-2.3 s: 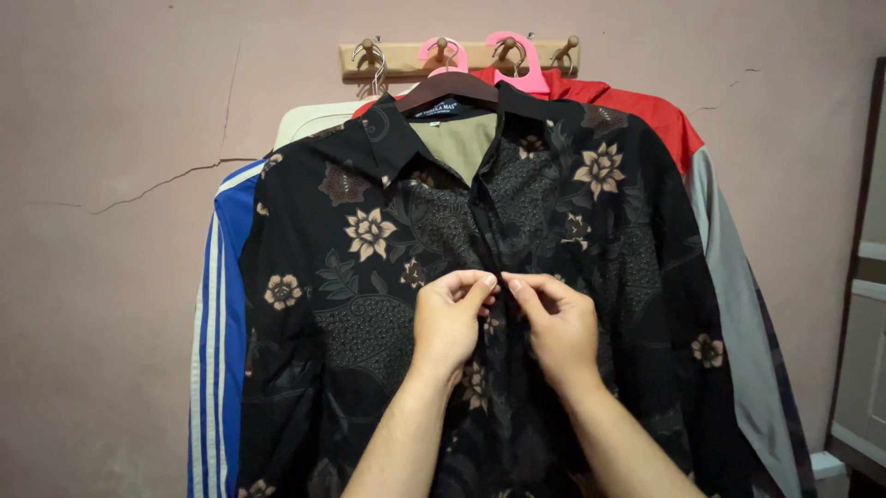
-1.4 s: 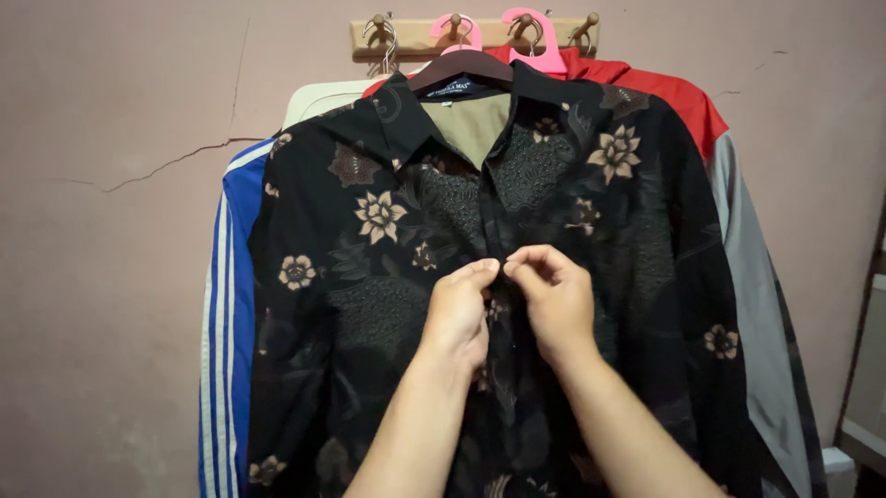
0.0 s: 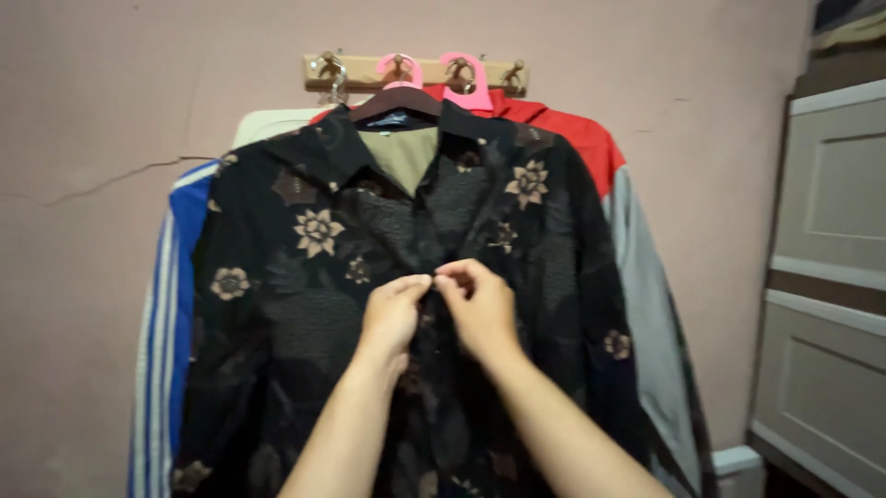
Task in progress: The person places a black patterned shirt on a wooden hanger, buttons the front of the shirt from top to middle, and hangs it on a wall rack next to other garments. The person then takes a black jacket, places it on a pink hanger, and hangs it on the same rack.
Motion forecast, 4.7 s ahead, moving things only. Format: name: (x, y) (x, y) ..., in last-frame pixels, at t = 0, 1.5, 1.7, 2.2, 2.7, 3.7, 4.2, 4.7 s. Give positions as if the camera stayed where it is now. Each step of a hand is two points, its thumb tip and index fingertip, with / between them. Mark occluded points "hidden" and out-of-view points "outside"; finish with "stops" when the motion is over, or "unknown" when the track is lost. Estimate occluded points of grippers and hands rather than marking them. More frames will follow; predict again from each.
black floral patterned shirt: (422, 357) (443, 363) (441, 360) (437, 359) (433, 357) (441, 347) stops
left hand: (424, 280)/(435, 281) (448, 351)/(429, 336) (447, 356)/(425, 332) (428, 360)/(425, 340) (437, 362)/(435, 358) (444, 358)/(434, 356) (432, 355)/(434, 353) (430, 359)/(438, 358)
right hand: (441, 281)/(443, 274) (477, 339)/(463, 336) (460, 350)/(468, 334) (459, 349)/(466, 347) (445, 362)/(453, 358) (449, 365)/(446, 359) (442, 365)/(445, 353) (444, 368)/(449, 363)

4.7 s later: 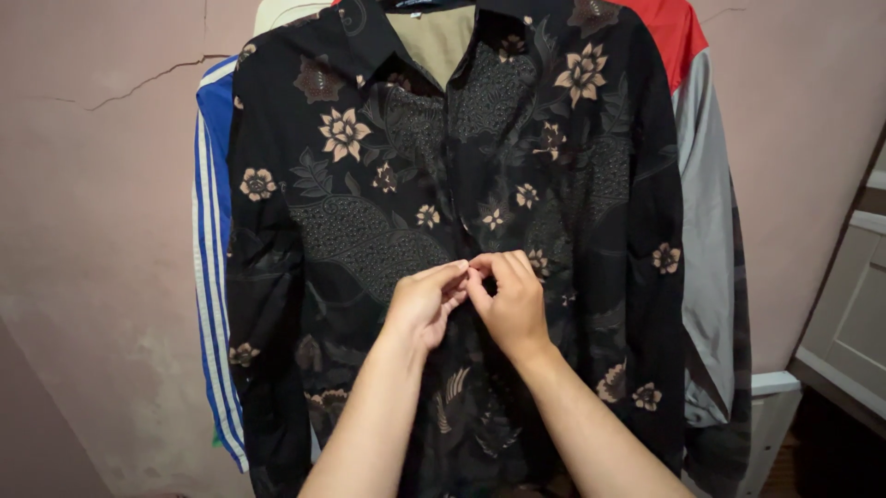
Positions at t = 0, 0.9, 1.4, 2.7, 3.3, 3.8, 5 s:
left hand: (459, 264)/(467, 264) (472, 271)/(467, 272) (471, 296)/(445, 266) (452, 343)/(455, 334) (470, 343)/(466, 336) (467, 343)/(466, 336) (464, 364)/(438, 335)
right hand: (472, 272)/(477, 266) (490, 268)/(482, 267) (478, 317)/(477, 314) (474, 344)/(488, 333) (477, 342)/(484, 336) (480, 342)/(476, 339) (478, 383)/(484, 375)

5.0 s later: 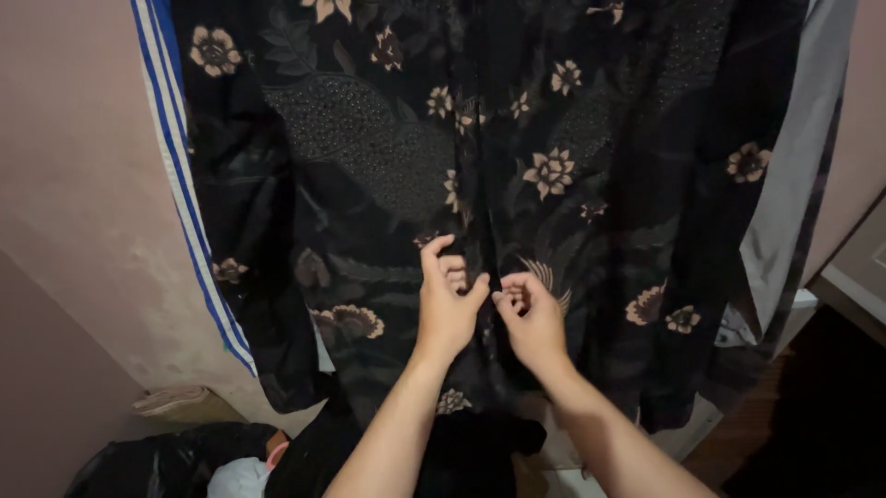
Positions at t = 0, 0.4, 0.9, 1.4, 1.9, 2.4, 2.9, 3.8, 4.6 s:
left hand: (483, 276)/(454, 244) (475, 308)/(476, 306) (478, 313)/(476, 313) (495, 323)/(493, 322) (488, 326)/(490, 325) (484, 320)/(479, 328) (479, 316)/(472, 321) (481, 307)/(468, 330) (485, 306)/(478, 313)
right hand: (496, 296)/(503, 287) (524, 298)/(516, 294) (515, 302)/(522, 294) (506, 324)/(512, 313) (499, 327)/(504, 317) (497, 323)/(497, 314) (499, 316)/(492, 314) (486, 315)/(493, 311) (492, 316)/(496, 307)

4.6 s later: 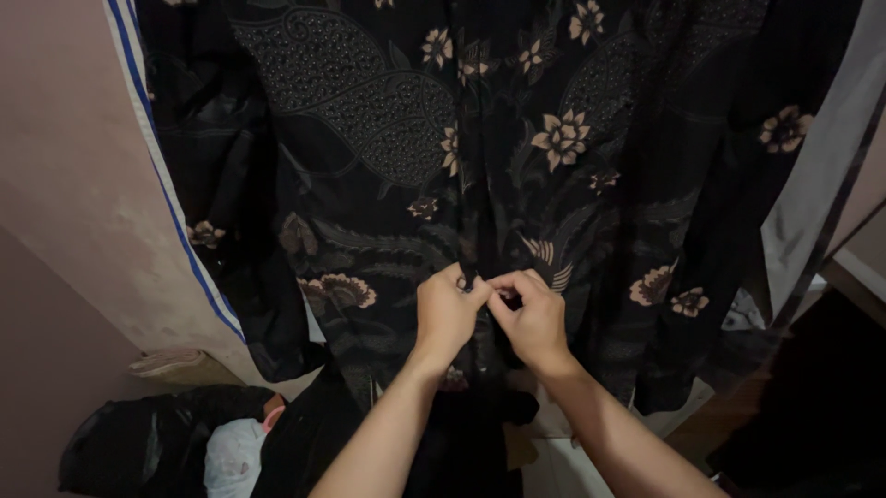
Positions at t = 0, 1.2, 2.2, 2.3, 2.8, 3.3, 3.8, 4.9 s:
black floral patterned shirt: (485, 101) (493, 98) (493, 102) (492, 103) (491, 97) (474, 112) (482, 113) (463, 35)
left hand: (482, 282)/(474, 289) (484, 287)/(492, 284) (490, 307)/(491, 298) (487, 314)/(488, 300) (477, 289)/(484, 282) (440, 293)/(441, 277) (461, 308)/(449, 310) (384, 284)/(402, 259)
right hand: (489, 292)/(493, 283) (488, 281)/(485, 287) (494, 297)/(494, 293) (498, 301)/(496, 298) (499, 284)/(494, 289) (476, 340)/(480, 347) (484, 349)/(500, 351) (445, 346)/(379, 314)

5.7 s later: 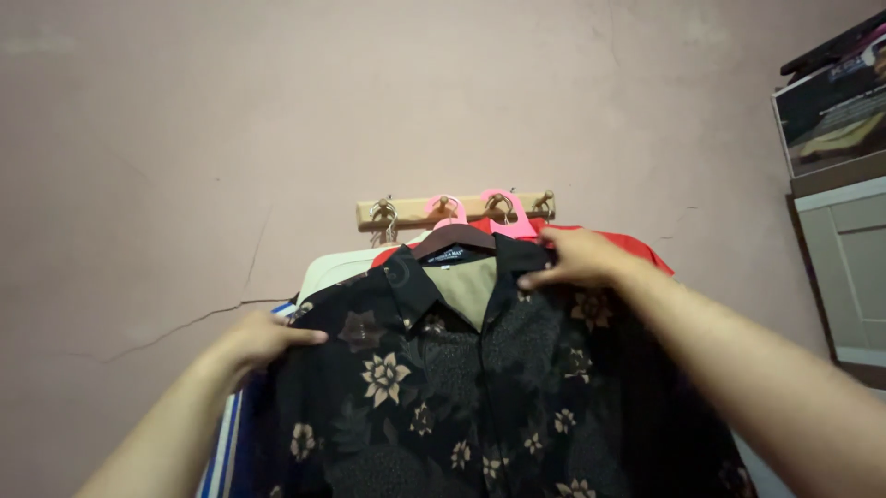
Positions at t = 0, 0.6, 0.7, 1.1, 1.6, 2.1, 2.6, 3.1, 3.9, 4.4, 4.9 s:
black floral patterned shirt: (491, 470) outside outside outside hidden hidden hidden hidden hidden hidden hidden
left hand: (320, 331)/(310, 329) (256, 422)/(247, 413) (259, 402)/(226, 343) outside/(470, 448) outside outside outside outside outside outside outside
right hand: (528, 285)/(546, 250) (654, 340)/(666, 315) (646, 317)/(647, 292) (504, 468)/(486, 412) outside outside outside outside outside outside/(364, 497) outside

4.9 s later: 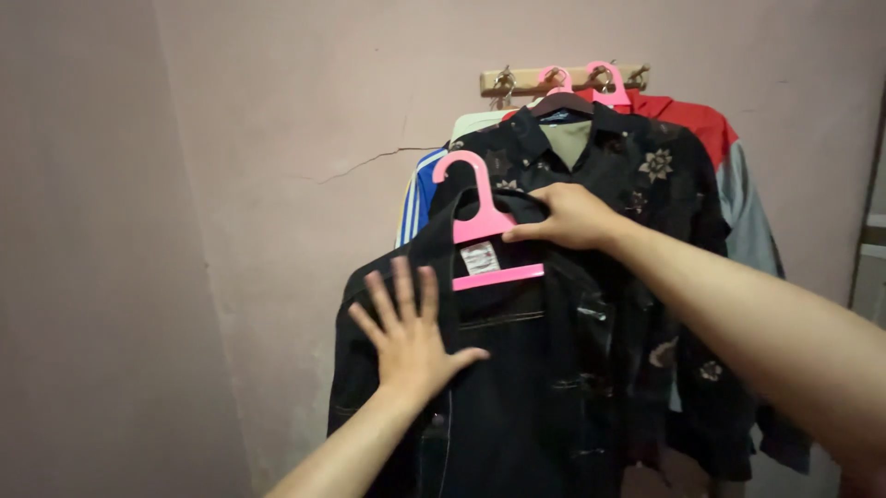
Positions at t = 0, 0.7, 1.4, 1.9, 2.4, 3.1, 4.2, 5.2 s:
black denim jacket: (485, 387) (511, 395) (536, 363) (584, 217) (564, 180) (553, 178) (530, 287) (421, 410)
pink plastic hanger: (487, 232) (544, 291) (548, 160) (631, 131) (576, 94) (558, 92) (547, 111) (547, 111)
left hand: (472, 346)/(406, 259) (420, 268)/(431, 272) (519, 247)/(523, 255) (565, 159)/(565, 149) (557, 105)/(546, 85) (547, 106)/(535, 96) (472, 160)/(476, 167) (343, 337)/(300, 309)
right hand: (509, 241)/(525, 218) (574, 297)/(560, 239) (566, 197)/(563, 178) (673, 138)/(669, 109) (598, 91)/(590, 63) (579, 87)/(566, 78) (533, 235)/(539, 236) (379, 266)/(375, 260)

